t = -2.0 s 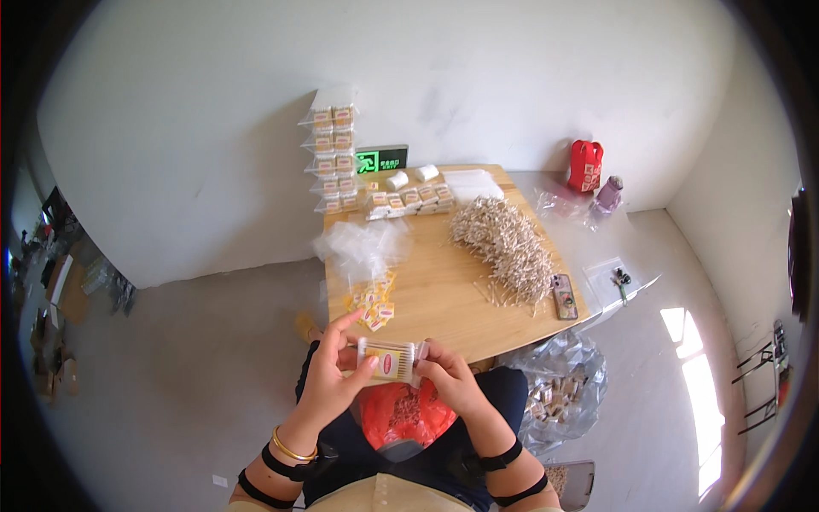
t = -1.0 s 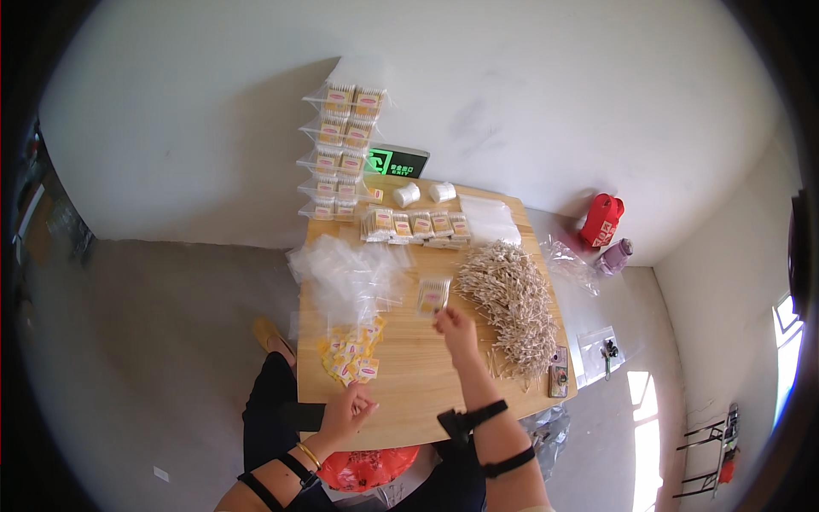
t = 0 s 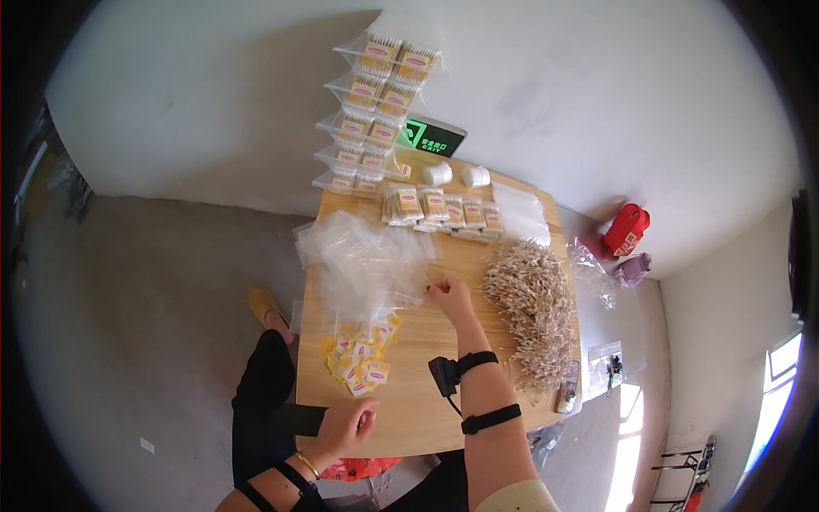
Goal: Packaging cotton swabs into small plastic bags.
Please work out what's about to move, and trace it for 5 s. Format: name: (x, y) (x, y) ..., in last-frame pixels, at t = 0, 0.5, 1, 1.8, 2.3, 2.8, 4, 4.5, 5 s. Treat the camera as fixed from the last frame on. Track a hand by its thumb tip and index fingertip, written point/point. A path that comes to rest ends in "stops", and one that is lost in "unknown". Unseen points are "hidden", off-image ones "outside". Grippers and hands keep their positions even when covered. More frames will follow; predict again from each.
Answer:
small clear plastic bag: (412, 280) (420, 275) (374, 407) (351, 439) (270, 419) (280, 426) (303, 475) (312, 465) (275, 435)
left hand: (374, 416)/(376, 404) (381, 416)/(378, 404) (372, 413)/(369, 406) (343, 452)/(332, 443) (267, 448)/(277, 436) (271, 459)/(243, 440) (309, 489)/(302, 478) (319, 484)/(312, 463) (288, 448)/(279, 423)
right hand: (422, 291)/(434, 286) (421, 294)/(428, 299) (386, 412)/(388, 390) (344, 451)/(354, 451) (278, 436)/(285, 428) (294, 410)/(297, 406) (308, 463)/(307, 459) (315, 458)/(313, 452) (389, 402)/(385, 397)

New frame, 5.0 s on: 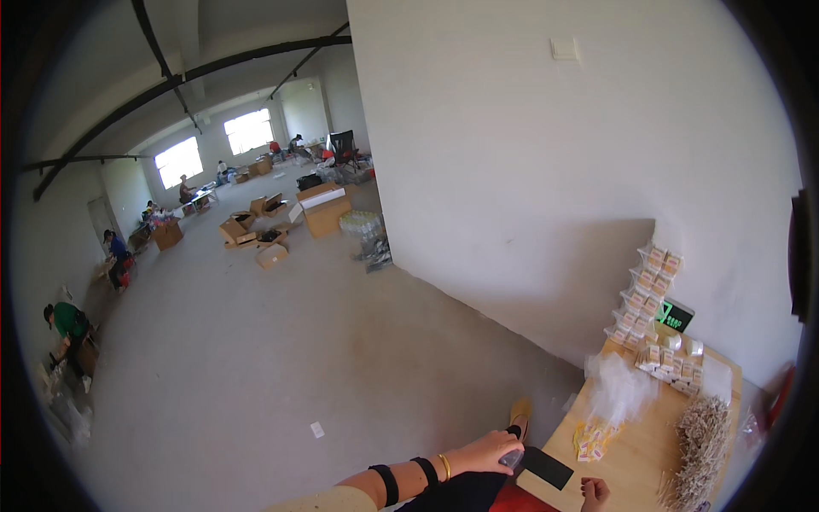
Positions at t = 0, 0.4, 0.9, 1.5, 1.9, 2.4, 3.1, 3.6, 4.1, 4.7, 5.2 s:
small clear plastic bag: (511, 458) (502, 445) (513, 447) (519, 447) (529, 454) (534, 454) (527, 461) (528, 465) (514, 448) stops
left hand: (510, 471)/(522, 451) (501, 461)/(508, 442) (507, 462)/(519, 441) (511, 465)/(529, 439) (516, 468)/(538, 447) (520, 468)/(537, 452) (537, 464)/(545, 454) (537, 464)/(545, 453) (553, 495)/(569, 470) (549, 507)/(572, 479) (547, 507)/(571, 480)
right hand: (584, 481)/(582, 479) (593, 481)/(591, 488) (589, 488)/(588, 492) (590, 487)/(589, 492) (593, 492)/(591, 497) (594, 489)/(593, 495) (593, 492)/(593, 496) (591, 488)/(591, 492) (577, 478)/(577, 484) (674, 493)/(696, 472) (671, 482)/(675, 477)

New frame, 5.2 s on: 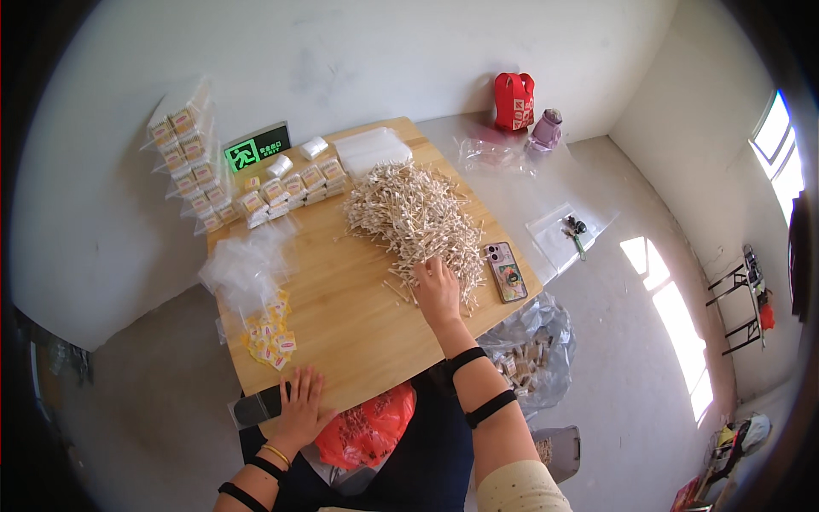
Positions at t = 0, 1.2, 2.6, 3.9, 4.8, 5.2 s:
small bunch of cotton swabs: (427, 276) (378, 316) (370, 322) (355, 335) (348, 339) (345, 338)
left hand: (336, 414)/(319, 376) (376, 340)/(369, 300) (370, 341)/(345, 293) (341, 357)/(342, 318) (348, 353)/(339, 326) (340, 354)/(333, 326)
right hand: (421, 278)/(418, 272) (411, 310)/(433, 291) (407, 339)/(407, 317) (381, 329)/(369, 314) (367, 326)/(358, 310) (369, 325)/(360, 310)

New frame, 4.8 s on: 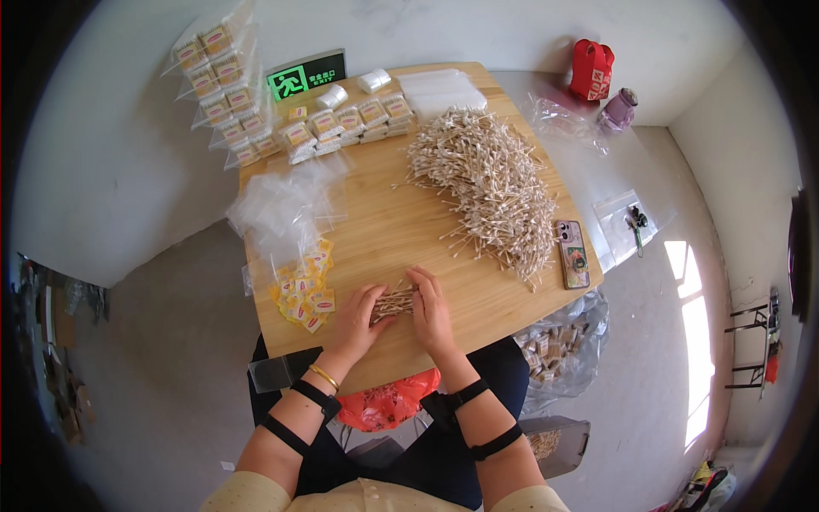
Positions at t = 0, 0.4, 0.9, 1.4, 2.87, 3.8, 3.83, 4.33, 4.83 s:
small bunch of cotton swabs: (393, 303) (390, 302) (383, 310) (389, 303) (389, 311) (385, 310) (385, 310) (382, 309) (377, 314)
left hand: (390, 318)/(385, 288) (381, 318)/(378, 286) (397, 354)/(383, 310) (400, 329)/(388, 282) (390, 339)/(381, 288) (388, 327)/(382, 288) (388, 327)/(382, 289) (386, 326)/(373, 282) (385, 351)/(389, 317)
right hand: (418, 292)/(410, 272) (419, 290)/(412, 272) (420, 292)/(417, 277) (420, 290)/(415, 277) (413, 317)/(408, 292) (376, 309)/(380, 280) (379, 308)/(381, 281) (411, 304)/(407, 286) (409, 304)/(408, 287)

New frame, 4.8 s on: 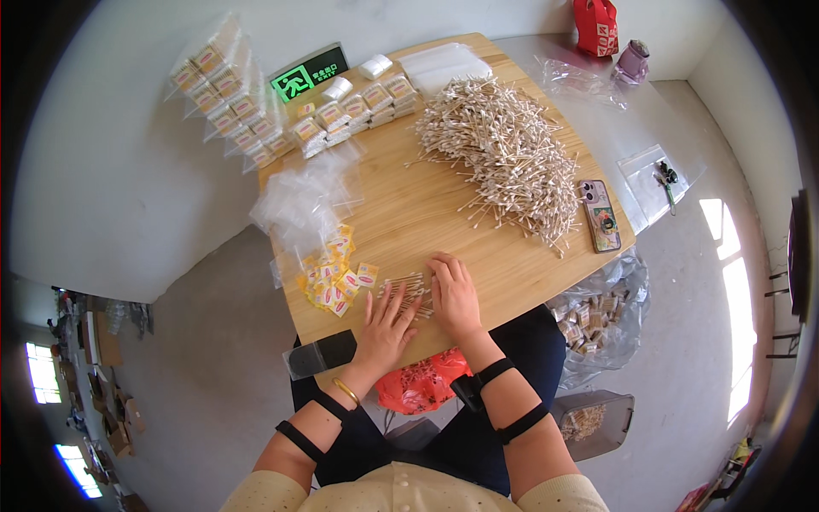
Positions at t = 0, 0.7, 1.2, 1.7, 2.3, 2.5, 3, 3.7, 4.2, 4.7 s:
left hand: (416, 330)/(417, 296) (422, 327)/(407, 287) (423, 318)/(404, 276) (419, 324)/(403, 287) (404, 308)/(398, 294) (406, 317)/(405, 303) (404, 308)/(398, 287) (423, 317)/(408, 273) (428, 316)/(414, 272) (393, 307)/(360, 266)

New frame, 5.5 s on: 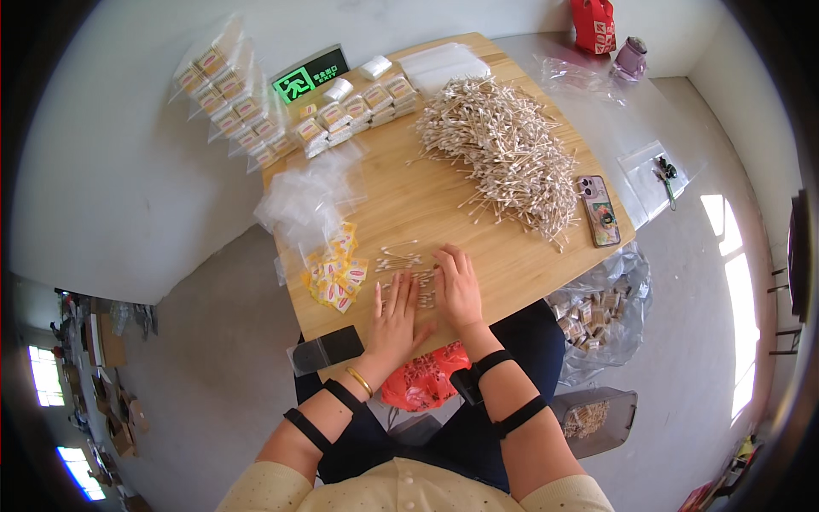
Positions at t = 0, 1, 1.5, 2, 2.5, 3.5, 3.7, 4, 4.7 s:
left hand: (434, 324)/(413, 279) (436, 317)/(409, 273) (431, 300)/(404, 256) (426, 266)/(400, 227) (421, 259)/(399, 227) (419, 287)/(399, 246) (422, 288)/(401, 245) unknown

